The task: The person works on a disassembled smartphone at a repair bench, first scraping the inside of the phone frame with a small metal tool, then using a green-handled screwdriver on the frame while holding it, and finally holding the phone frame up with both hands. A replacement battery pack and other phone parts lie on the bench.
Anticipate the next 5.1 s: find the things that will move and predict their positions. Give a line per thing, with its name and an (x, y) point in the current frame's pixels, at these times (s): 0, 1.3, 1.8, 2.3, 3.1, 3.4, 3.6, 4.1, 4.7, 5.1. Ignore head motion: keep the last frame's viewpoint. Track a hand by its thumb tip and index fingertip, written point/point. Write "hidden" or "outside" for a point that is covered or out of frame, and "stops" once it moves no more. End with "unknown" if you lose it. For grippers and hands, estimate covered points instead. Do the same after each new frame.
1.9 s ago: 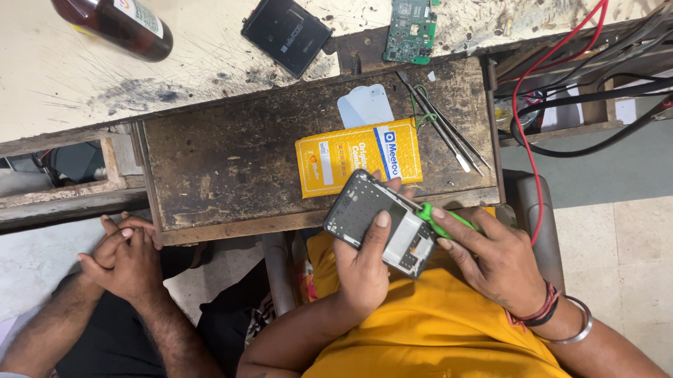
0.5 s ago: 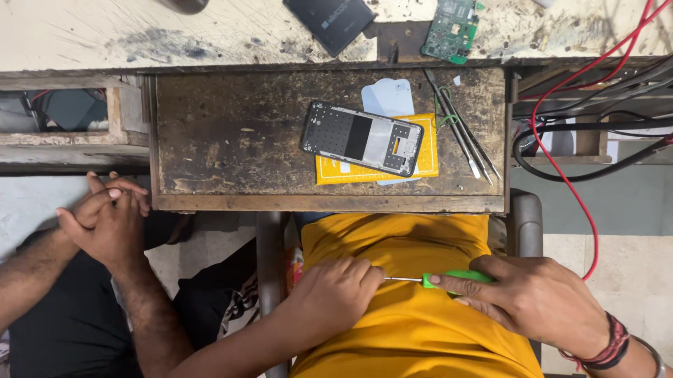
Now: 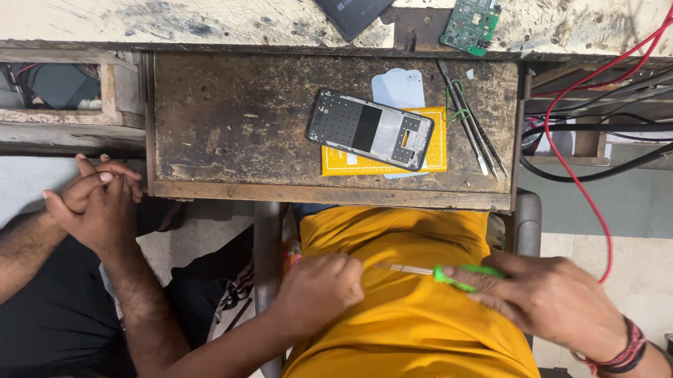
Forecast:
green-handled corded screwdriver: (470, 276) (459, 287) (460, 296) (459, 301) (466, 298) (468, 294) (469, 293) (509, 267) (464, 289) (461, 292)
left hand: (352, 277)/(347, 277) (374, 295)/(365, 290) (374, 302)/(360, 301) (368, 300)/(355, 304) (364, 294)/(352, 297) (369, 292)/(351, 295) (365, 287)/(350, 292) (315, 250)/(309, 255) (365, 294)/(360, 293) (370, 301)/(364, 298)
right hand: (485, 298)/(449, 269) (471, 313)/(431, 279) (480, 325)/(434, 291) (506, 321)/(438, 297) (507, 319)/(439, 294) (501, 320)/(442, 291) (498, 320)/(446, 289) (510, 299)/(478, 263) (477, 316)/(434, 282) (474, 320)/(433, 287)

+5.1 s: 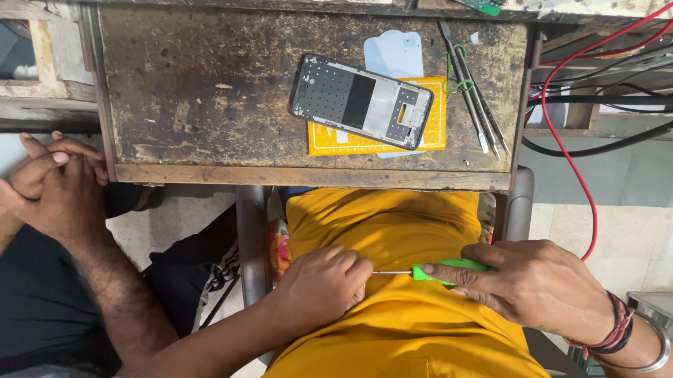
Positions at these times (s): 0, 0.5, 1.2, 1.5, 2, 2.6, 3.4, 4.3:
green-handled corded screwdriver: (452, 271) (458, 281) (479, 238) (451, 237) (467, 229) (444, 259) (490, 227) (491, 157)
left hand: (360, 281)/(353, 279) (354, 286)/(346, 288) (316, 243)/(313, 236) (314, 194)/(311, 179) (339, 251)/(350, 236) (352, 270)/(346, 268) (296, 213)/(297, 201) (334, 153)/(319, 59)
right hand: (465, 298)/(424, 268) (482, 306)/(437, 280) (492, 264)/(463, 227) (458, 259)/(423, 224) (479, 257)/(442, 220) (459, 283)/(422, 254) (494, 250)/(480, 206) (472, 172)/(475, 128)

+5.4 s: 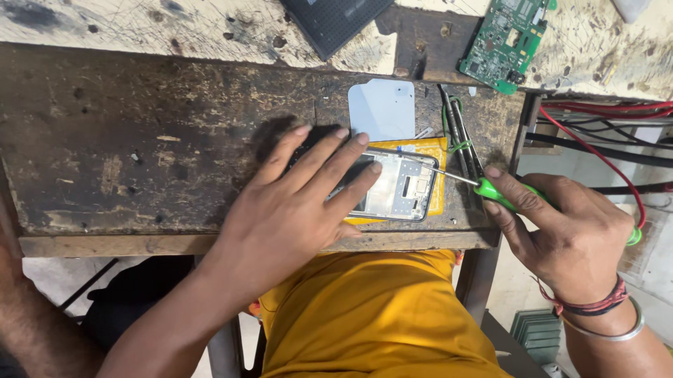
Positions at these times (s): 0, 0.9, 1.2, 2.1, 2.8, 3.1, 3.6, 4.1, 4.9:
smartphone frame: (370, 183) (347, 200) stops
green-handled corded screwdriver: (515, 196) (512, 221) (512, 222) (507, 214) (500, 210) (498, 208) (494, 207) (506, 196) (492, 212)
left hand: (350, 226)/(366, 173) (358, 243)/(372, 211) (357, 242)/(372, 210) (356, 244)/(371, 211) stops
right hand: (494, 203)/(496, 170) (490, 233)/(484, 198) (489, 232)/(483, 199) (482, 225)/(473, 191) (475, 223)/(466, 188) (473, 221)/(463, 186) (470, 219)/(459, 182) (481, 209)/(470, 176) (471, 224)/(458, 190)

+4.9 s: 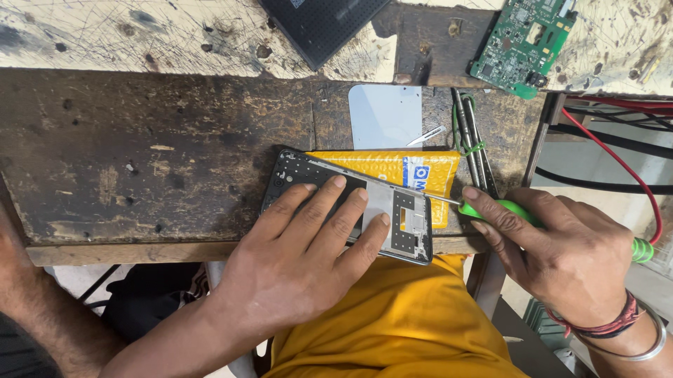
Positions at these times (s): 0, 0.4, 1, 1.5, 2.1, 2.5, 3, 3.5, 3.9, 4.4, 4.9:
green-handled corded screwdriver: (508, 214) (511, 215) (504, 215) (499, 212) (493, 213) (490, 213) (488, 212) (484, 210) (481, 209) (473, 205) (467, 199)
right hand: (484, 226)/(470, 191) (484, 225)/(475, 189) (479, 227)/(466, 191) (474, 227)/(463, 189) (466, 225)/(455, 187) (464, 224)/(453, 188) (461, 226)/(451, 188) (458, 223)/(444, 187) (454, 224)/(441, 183) (450, 219)/(430, 180) (443, 219)/(424, 173)

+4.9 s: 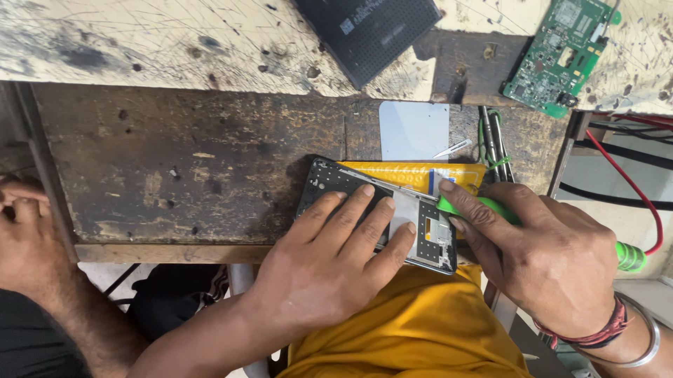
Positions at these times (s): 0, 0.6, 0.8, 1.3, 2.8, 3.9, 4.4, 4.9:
green-handled corded screwdriver: (489, 211) (467, 197) (459, 193) (448, 192) (472, 314) (460, 315) (513, 293) (532, 279)
left hand: (385, 262)/(402, 226) (388, 259)/(401, 225) (385, 261)/(402, 226) (378, 253)/(399, 220) (383, 321)/(372, 319) (353, 314)/(349, 314) (367, 285)/(363, 261) (377, 244)/(363, 170)
right hand: (464, 230)/(447, 185) (439, 215)/(422, 169) (430, 210)/(412, 166) (420, 204)/(404, 163) (457, 329)/(432, 294) (449, 331)/(425, 299) (495, 300)/(499, 261) (509, 284)/(521, 245)

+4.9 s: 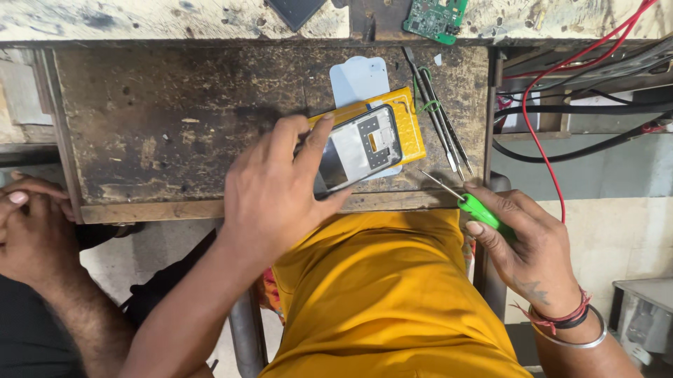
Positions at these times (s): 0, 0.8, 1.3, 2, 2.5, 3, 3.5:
smartphone frame: (336, 158) (405, 246) (377, 275) (379, 280) (383, 283) stops
green-handled corded screwdriver: (487, 216) (477, 200) (481, 228) (481, 240) (474, 240) (463, 237) (460, 238)
left hand: (345, 194)/(323, 123) (398, 258)/(417, 187) (363, 243)/(390, 180) (367, 247)/(392, 195) (373, 250)/(399, 200) stops
right hand: (469, 225)/(473, 188) (446, 212)/(444, 191) (469, 235)/(463, 201) (465, 243)/(464, 212) (458, 243)/(459, 211) (450, 242)/(449, 210) (449, 244)/(445, 211)

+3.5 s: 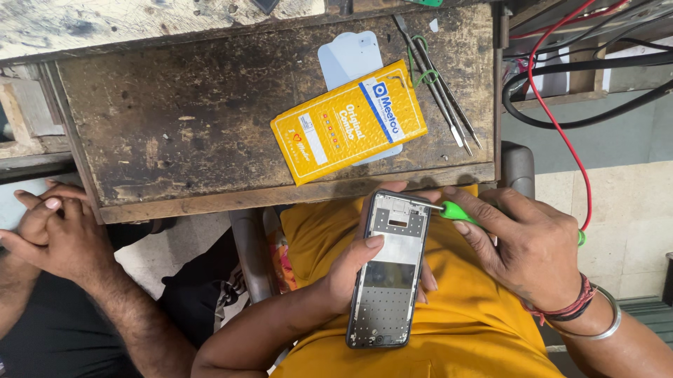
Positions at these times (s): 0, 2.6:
smartphone frame: (388, 270) (322, 162)
green-handled corded screwdriver: (472, 216) outside
left hand: (377, 239)/(405, 182) (291, 134)/(355, 124)

